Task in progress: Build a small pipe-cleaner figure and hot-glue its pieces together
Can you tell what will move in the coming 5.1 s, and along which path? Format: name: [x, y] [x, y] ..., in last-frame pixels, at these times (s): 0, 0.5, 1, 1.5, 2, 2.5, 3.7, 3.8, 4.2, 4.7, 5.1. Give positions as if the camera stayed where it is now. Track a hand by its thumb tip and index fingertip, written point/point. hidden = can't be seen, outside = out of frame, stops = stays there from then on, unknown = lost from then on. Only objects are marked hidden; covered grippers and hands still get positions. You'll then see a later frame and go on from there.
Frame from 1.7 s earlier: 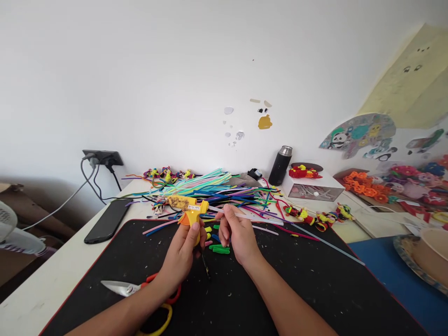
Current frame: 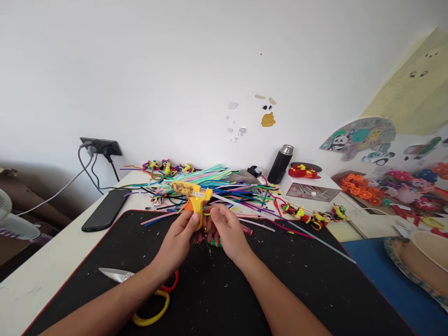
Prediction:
yellow hot glue gun: [196, 197] [213, 200] [222, 206] [229, 189] stops
folded yellow pipe-cleaner piece: [207, 222] [207, 222] [207, 222] [207, 222] [204, 223] [213, 197] [213, 205] [213, 206] [212, 210] [209, 201] [206, 194]
left hand: [204, 213]/[203, 224] [211, 222]/[215, 207] [210, 217]/[204, 198] [202, 219]/[204, 222] [200, 223]/[197, 226] [216, 204]/[207, 203] [217, 206]/[211, 205] [218, 207]/[211, 204] [218, 208]/[212, 204] [218, 210]/[212, 210] [210, 195]/[204, 197]
right hand: [212, 207]/[207, 216] [208, 212]/[202, 220] [211, 208]/[205, 219] [218, 188]/[210, 195] [216, 195]/[213, 202] [217, 196]/[216, 199] [216, 196]/[215, 203] [214, 197]/[214, 204] [213, 199]/[214, 204] [212, 199]/[211, 205] [215, 196]/[213, 202]

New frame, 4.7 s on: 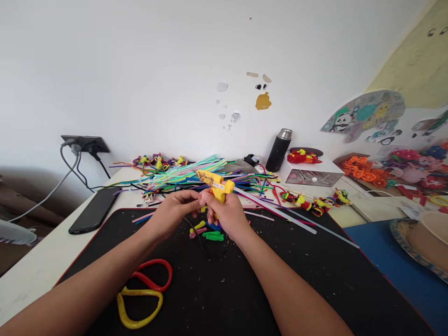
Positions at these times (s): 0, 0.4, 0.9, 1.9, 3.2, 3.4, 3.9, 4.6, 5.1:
folded yellow pipe-cleaner piece: [198, 195] [194, 188] [194, 188] [182, 177] [186, 179] [186, 179] [186, 179] [182, 177] [180, 175]
left hand: [208, 204]/[204, 204] [198, 188]/[193, 191] [197, 187]/[193, 190] [182, 176]/[182, 180] [187, 180]/[187, 186] [188, 180]/[187, 186] [187, 180]/[186, 186] [184, 178]/[182, 182] [181, 176]/[179, 180]
right hand: [202, 192]/[202, 198] [204, 189]/[204, 196] [201, 193]/[203, 197] [205, 188]/[199, 198] [201, 191]/[205, 213] [201, 192]/[206, 212] [202, 191]/[207, 212] [199, 193]/[205, 212] [198, 194]/[203, 214]

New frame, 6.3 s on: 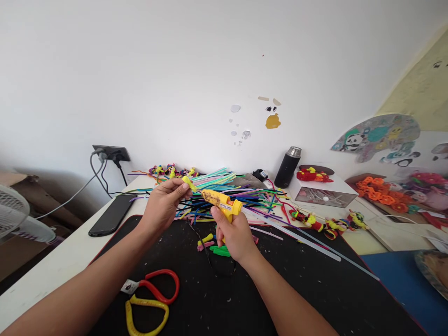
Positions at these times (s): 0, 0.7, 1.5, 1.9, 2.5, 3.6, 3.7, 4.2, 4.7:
yellow hot glue gun: [223, 203] [223, 203] [195, 231] [182, 255] [176, 274] stops
folded yellow pipe-cleaner piece: [190, 183] [188, 183] [172, 171] [179, 174] [185, 178] [193, 186] [193, 186] [196, 189] [207, 201]
folded yellow pipe-cleaner piece: [207, 238] [207, 238] hidden hidden hidden [205, 240] [206, 238] [207, 217] [215, 203]
left hand: [190, 185]/[187, 186] [187, 183]/[183, 183] [173, 171]/[170, 175] [181, 175]/[177, 179] [185, 180]/[182, 182] [194, 186]/[191, 193] [194, 187]/[191, 193] [196, 191]/[194, 197] [210, 203]/[206, 204]
right hand: [210, 207]/[217, 232] [209, 207]/[215, 230] [187, 241]/[198, 244] [179, 267]/[192, 256] [198, 239]/[197, 240] [213, 237]/[213, 237] [215, 235]/[215, 235] [213, 220]/[212, 221] [216, 204]/[218, 209]

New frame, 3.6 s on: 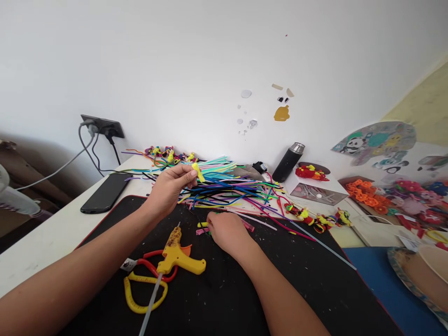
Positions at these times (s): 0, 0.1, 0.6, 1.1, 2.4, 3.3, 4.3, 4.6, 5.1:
folded yellow pipe-cleaner piece: [198, 172] [198, 172] [201, 176] [211, 188] [214, 193] stops
folded yellow pipe-cleaner piece: [203, 225] [204, 223] [207, 204] [219, 191] [216, 196] stops
left hand: [200, 172]/[195, 178] [200, 173]/[195, 178] [201, 177]/[197, 183] [215, 190]/[209, 191] [220, 195]/[213, 198] [220, 194]/[215, 198] [214, 187]/[212, 196] [216, 190]/[212, 198] [213, 187]/[210, 195]
right hand: [211, 223]/[211, 223] [213, 222]/[212, 221] [213, 207]/[212, 208] [220, 192]/[220, 198] [217, 197]/[219, 202] [217, 200]/[219, 204] [209, 203]/[211, 198] [212, 201]/[212, 205] [216, 192]/[212, 206]

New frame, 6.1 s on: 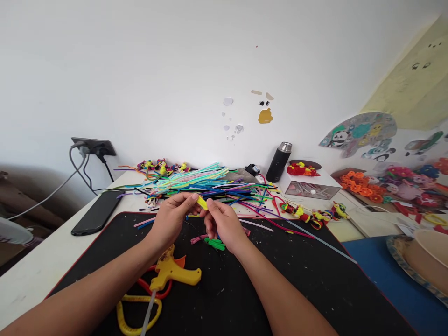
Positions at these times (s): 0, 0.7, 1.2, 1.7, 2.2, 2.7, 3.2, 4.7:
folded yellow pipe-cleaner piece: [202, 203] [193, 192] [196, 195] [196, 196] [201, 202] [199, 200] [200, 202] [203, 201]
folded yellow pipe-cleaner piece: [203, 203] [195, 193] [198, 196] [198, 196] [202, 202] [201, 199] [202, 202] [205, 200]
left hand: [201, 195]/[200, 205] [190, 185]/[189, 193] [193, 187]/[193, 195] [193, 188]/[193, 196] [198, 194]/[198, 205] [194, 194]/[206, 195] [197, 199]/[200, 196] [199, 198]/[199, 199]
right hand: [208, 197]/[201, 216] [207, 198]/[199, 210] [209, 196]/[211, 223] [199, 205]/[195, 211] [205, 200]/[201, 213] [208, 198]/[204, 214] [208, 198]/[206, 216] [210, 197]/[204, 213]

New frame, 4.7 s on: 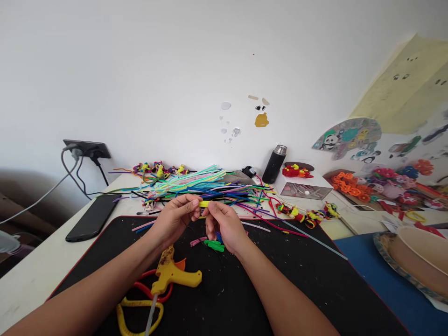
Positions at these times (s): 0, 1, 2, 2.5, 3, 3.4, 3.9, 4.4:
right hand: [210, 201]/[204, 216] [207, 204]/[206, 215] [207, 203]/[207, 211] [204, 210]/[203, 207] [202, 212]/[206, 217] [202, 212]/[204, 222] [200, 209]/[198, 227] [199, 209]/[195, 224]

